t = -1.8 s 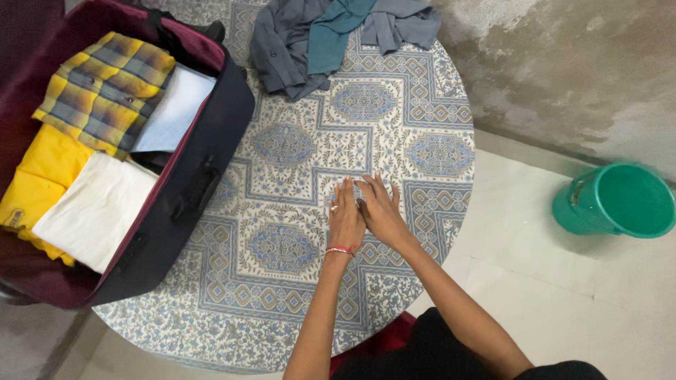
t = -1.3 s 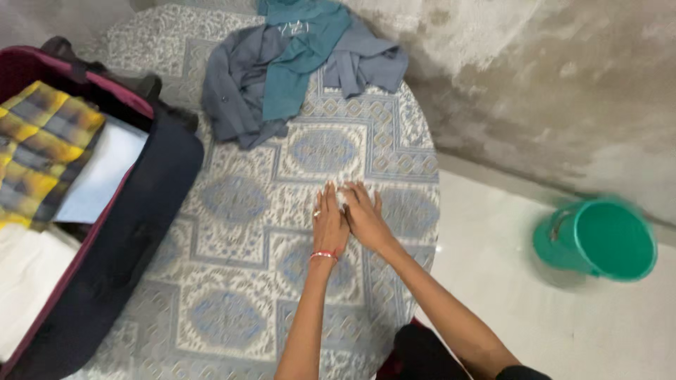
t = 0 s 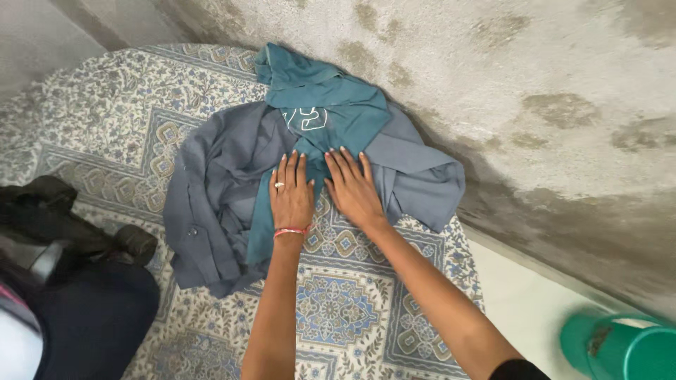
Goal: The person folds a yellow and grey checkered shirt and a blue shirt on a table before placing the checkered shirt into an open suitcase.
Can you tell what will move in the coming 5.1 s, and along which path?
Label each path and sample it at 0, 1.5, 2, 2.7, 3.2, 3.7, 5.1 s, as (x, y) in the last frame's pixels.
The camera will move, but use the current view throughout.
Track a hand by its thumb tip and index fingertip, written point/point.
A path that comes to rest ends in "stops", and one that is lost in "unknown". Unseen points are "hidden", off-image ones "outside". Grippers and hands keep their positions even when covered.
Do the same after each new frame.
teal blue T-shirt: (315, 125) (312, 148) (313, 149) (308, 154) (306, 162) (305, 165) (304, 178)
left hand: (311, 181)/(302, 155) (318, 185)/(300, 166) (317, 200)/(314, 194) (314, 186)/(306, 192) (311, 186)/(304, 187) (310, 187)/(302, 193) (274, 198)/(259, 177)
right hand: (326, 180)/(329, 152) (336, 173)/(348, 145) (333, 160)/(357, 129) (321, 165)/(326, 155) (324, 176)/(332, 164) (322, 176)/(333, 140) (315, 192)/(328, 172)

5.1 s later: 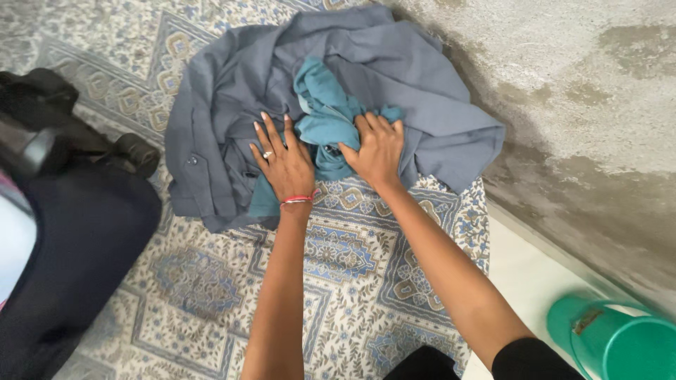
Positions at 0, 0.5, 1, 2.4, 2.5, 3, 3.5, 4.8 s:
teal blue T-shirt: (330, 127) (348, 165) (356, 229) (315, 328) (306, 335) (289, 368) (298, 351) (320, 368)
left hand: (296, 142)/(285, 117) (322, 187)/(319, 171) (331, 257)/(328, 238) outside outside outside outside outside/(302, 377)
right hand: (338, 143)/(356, 124) (351, 200)/(367, 182) (352, 279)/(366, 250) (378, 324)/(373, 303) (373, 317)/(363, 301) (377, 317)/(356, 312) (368, 324)/(375, 309) (399, 309)/(386, 301)

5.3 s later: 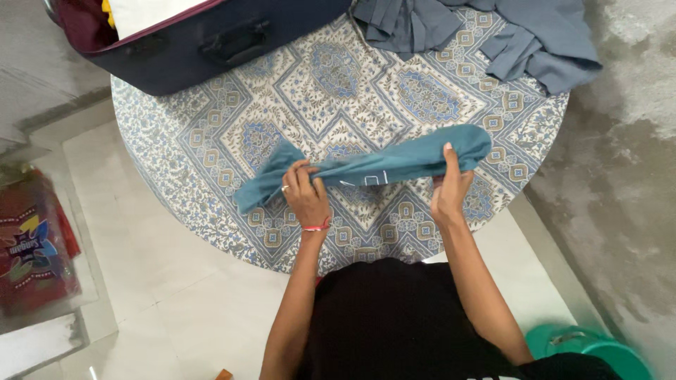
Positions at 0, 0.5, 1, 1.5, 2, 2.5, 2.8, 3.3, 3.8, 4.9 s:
teal blue T-shirt: (364, 167) (355, 177) (353, 186) (343, 176) (349, 179) (334, 155) (353, 149) (356, 158) (352, 176) (327, 126)
left hand: (312, 178)/(314, 174) (347, 202)/(347, 194) (331, 230)/(336, 213) (307, 201)/(300, 183) (299, 178)/(279, 175) (306, 175)/(276, 167) (288, 183)/(283, 175) (306, 191)/(298, 187) (288, 177)/(277, 176) (263, 207)/(267, 184)
right hand: (448, 150)/(453, 146) (394, 178)/(422, 167) (372, 180)/(385, 183) (442, 148)/(437, 150) (388, 186)/(425, 155) (397, 141)/(406, 133) (399, 152)/(410, 144) (392, 169)/(404, 144) (380, 185)/(385, 194) (438, 155)/(448, 145)

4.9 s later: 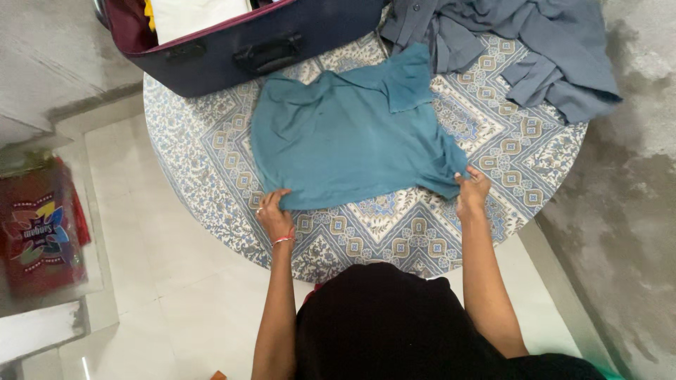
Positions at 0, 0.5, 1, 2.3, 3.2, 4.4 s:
teal blue T-shirt: (349, 137) (350, 150) (357, 149) (355, 151) (341, 151) (383, 147)
left hand: (281, 212)/(287, 190) (271, 223)/(270, 212) (261, 226)/(257, 222) (264, 218)/(260, 222) (256, 178)/(267, 178) (305, 227)/(315, 207)
right hand: (455, 173)/(466, 164) (469, 187)/(479, 187) (493, 180)/(494, 192) (376, 203)/(376, 194) (281, 230)/(267, 219) (305, 196)/(327, 181)

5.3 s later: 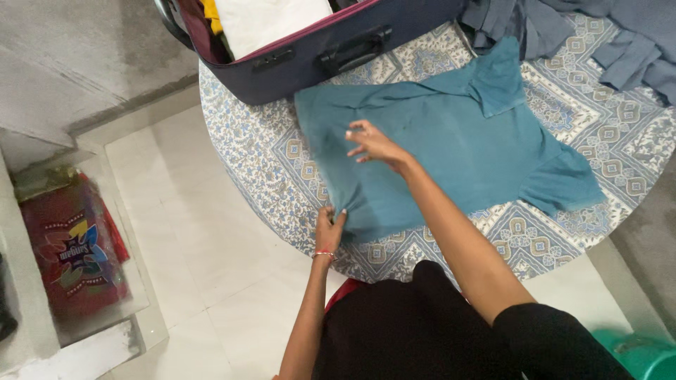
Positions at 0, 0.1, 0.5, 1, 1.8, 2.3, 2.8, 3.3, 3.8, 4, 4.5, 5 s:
teal blue T-shirt: (433, 150) (434, 150) (429, 153) (429, 155) (429, 163) (433, 165) (429, 165) (434, 165) (425, 163) (426, 163) (423, 164) (418, 162)
left hand: (345, 210)/(335, 209) (346, 213)/(336, 213) (360, 221)/(336, 213) (355, 237)/(332, 222) (338, 240)/(324, 232) (393, 241)/(403, 215) (381, 240)/(396, 213) (468, 232)/(482, 194) (460, 214)/(480, 195) (457, 221)/(481, 199) (458, 226)/(482, 205) (460, 226)/(482, 205)
right hand: (348, 135)/(352, 129) (355, 158)/(357, 154) (395, 193)/(393, 193) (406, 210)/(404, 202) (412, 236)/(410, 229) (415, 240)/(416, 228) (466, 229)/(465, 202) (521, 202)/(519, 164) (546, 163)/(551, 167) (558, 167)/(561, 173) (549, 145)/(544, 146) (509, 141)/(507, 153)

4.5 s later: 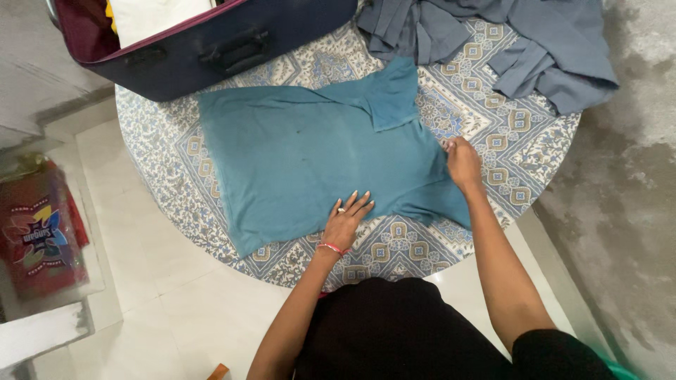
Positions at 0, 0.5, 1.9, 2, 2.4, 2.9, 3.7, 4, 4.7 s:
teal blue T-shirt: (330, 158) (326, 156) (327, 156) (327, 158) (327, 166) (321, 153) (320, 147) (319, 145) (332, 157)
left hand: (348, 223)/(372, 203) (350, 223)/(372, 202) (242, 238)/(256, 220) (235, 239)/(249, 224) (235, 237)/(241, 224) (219, 201)/(220, 198) (217, 198)/(205, 195) (236, 218)/(209, 198) (238, 233)/(223, 209)
right hand: (451, 143)/(450, 144) (416, 138)/(415, 150) (459, 194)/(462, 196) (463, 197)/(466, 201) (462, 206)/(469, 213) (462, 163)/(464, 165) (466, 174)/(476, 174) (457, 172)/(465, 179) (478, 192)/(491, 193)

